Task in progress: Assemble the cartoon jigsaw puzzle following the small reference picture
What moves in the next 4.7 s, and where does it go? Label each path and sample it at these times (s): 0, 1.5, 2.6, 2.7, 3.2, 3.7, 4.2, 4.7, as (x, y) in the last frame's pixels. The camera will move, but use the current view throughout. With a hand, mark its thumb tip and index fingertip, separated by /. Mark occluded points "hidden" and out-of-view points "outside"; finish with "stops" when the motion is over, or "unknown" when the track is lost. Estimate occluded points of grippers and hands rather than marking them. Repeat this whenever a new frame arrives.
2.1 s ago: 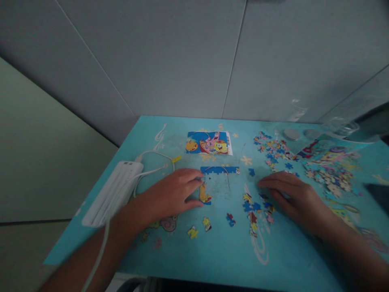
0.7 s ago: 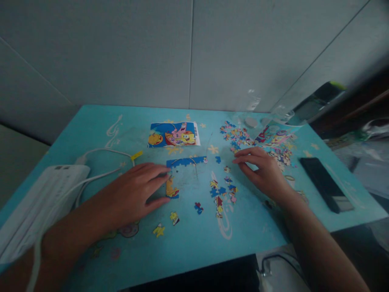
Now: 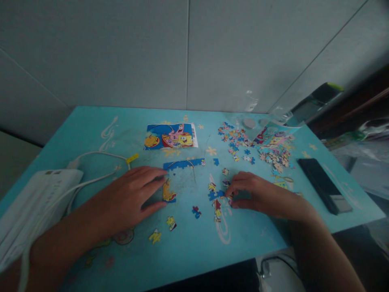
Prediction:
pink puzzle piece: (230, 200) (179, 197) (179, 198) (179, 197) (177, 197) (215, 165) (237, 179) (237, 180)
right hand: (234, 206)/(227, 201) (183, 197)/(180, 199) (185, 201)/(182, 199) (185, 200)/(182, 199) (182, 201)/(181, 199) (220, 168)/(217, 169) (240, 178)/(240, 180) (239, 169)/(239, 171)

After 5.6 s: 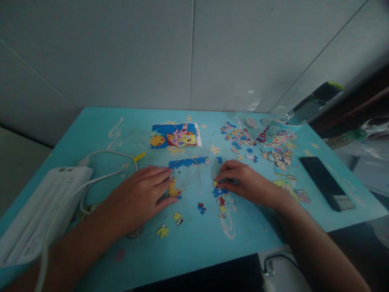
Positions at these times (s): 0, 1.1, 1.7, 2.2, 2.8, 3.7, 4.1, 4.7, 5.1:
blue edge puzzle piece: (224, 191) (224, 191) (224, 191) (225, 191) (216, 185) (187, 196) (183, 193) stops
right hand: (221, 186)/(215, 184) (220, 181)/(213, 178) (220, 179)/(214, 177) (227, 194)/(223, 192) (218, 187)/(208, 185) (187, 197)/(186, 199) (185, 193)/(182, 194) (185, 193)/(180, 196) (206, 173)/(200, 172)

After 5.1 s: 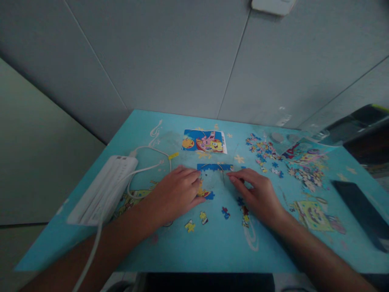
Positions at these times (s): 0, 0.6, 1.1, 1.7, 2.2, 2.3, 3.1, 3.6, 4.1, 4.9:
blue and red puzzle piece: (226, 213) (226, 213) (226, 213) (226, 215) (222, 209) (220, 208) (216, 196) stops
right hand: (233, 180)/(227, 177) (242, 180)/(236, 177) (247, 177)/(241, 174) (231, 222)/(227, 214) (227, 216)/(224, 208) (225, 214)/(222, 206) (218, 202)/(220, 195) (218, 202)/(220, 195) (221, 198)/(215, 193) (221, 198)/(214, 192)

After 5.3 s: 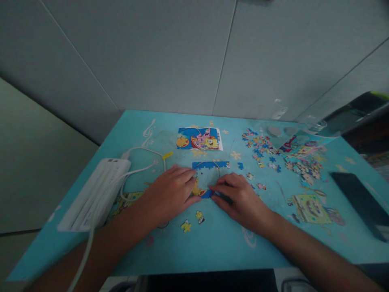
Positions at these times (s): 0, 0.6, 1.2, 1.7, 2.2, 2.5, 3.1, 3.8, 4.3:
red and yellow puzzle piece: hidden (243, 208) (243, 207) (242, 206) (234, 196) (227, 186) (217, 193) stops
right hand: (214, 198)/(208, 190) (249, 169)/(240, 166) (247, 208)/(242, 208) (246, 211)/(239, 211) (239, 198)/(232, 197) (230, 187)/(226, 188) (223, 193)/(217, 194) (221, 192)/(216, 192) (234, 183)/(227, 182)

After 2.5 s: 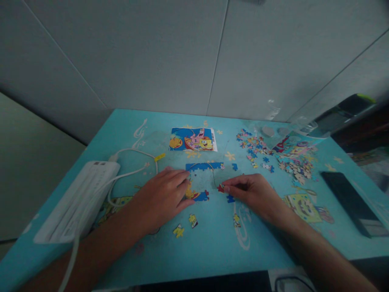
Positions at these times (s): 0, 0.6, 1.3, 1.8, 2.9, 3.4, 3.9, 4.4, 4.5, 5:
pink puzzle piece: hidden hidden hidden hidden hidden (254, 189) (245, 183) (221, 194) (219, 195) (217, 194)
red and yellow puzzle piece: (221, 188) (210, 195) stops
right hand: (224, 189)/(220, 190) (217, 195)/(211, 196) (215, 194)/(210, 194) (228, 185)/(221, 184) (251, 184)/(249, 183) (257, 192)/(256, 190) (250, 183)/(238, 177) (224, 200)/(217, 193) (222, 201)/(215, 195) (219, 202)/(216, 194)

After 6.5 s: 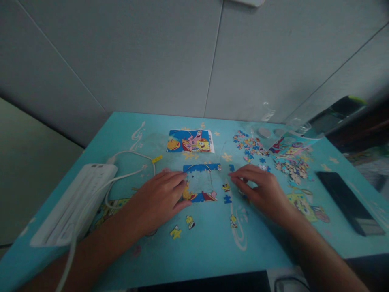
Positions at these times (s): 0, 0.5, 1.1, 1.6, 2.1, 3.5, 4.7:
yellow and dark striped puzzle piece: (226, 187) (226, 187) (226, 187) (227, 188) (229, 191) (242, 204) hidden
blue knobbed puzzle piece: (227, 199) (227, 199) (227, 199) (227, 199) (232, 202) (247, 216) hidden
right hand: (234, 181)/(227, 180) (241, 178)/(234, 175) (241, 178)/(236, 176) (231, 194)/(223, 187) (235, 204)/(225, 192) (252, 202)/(244, 195) (198, 208)/(191, 201)

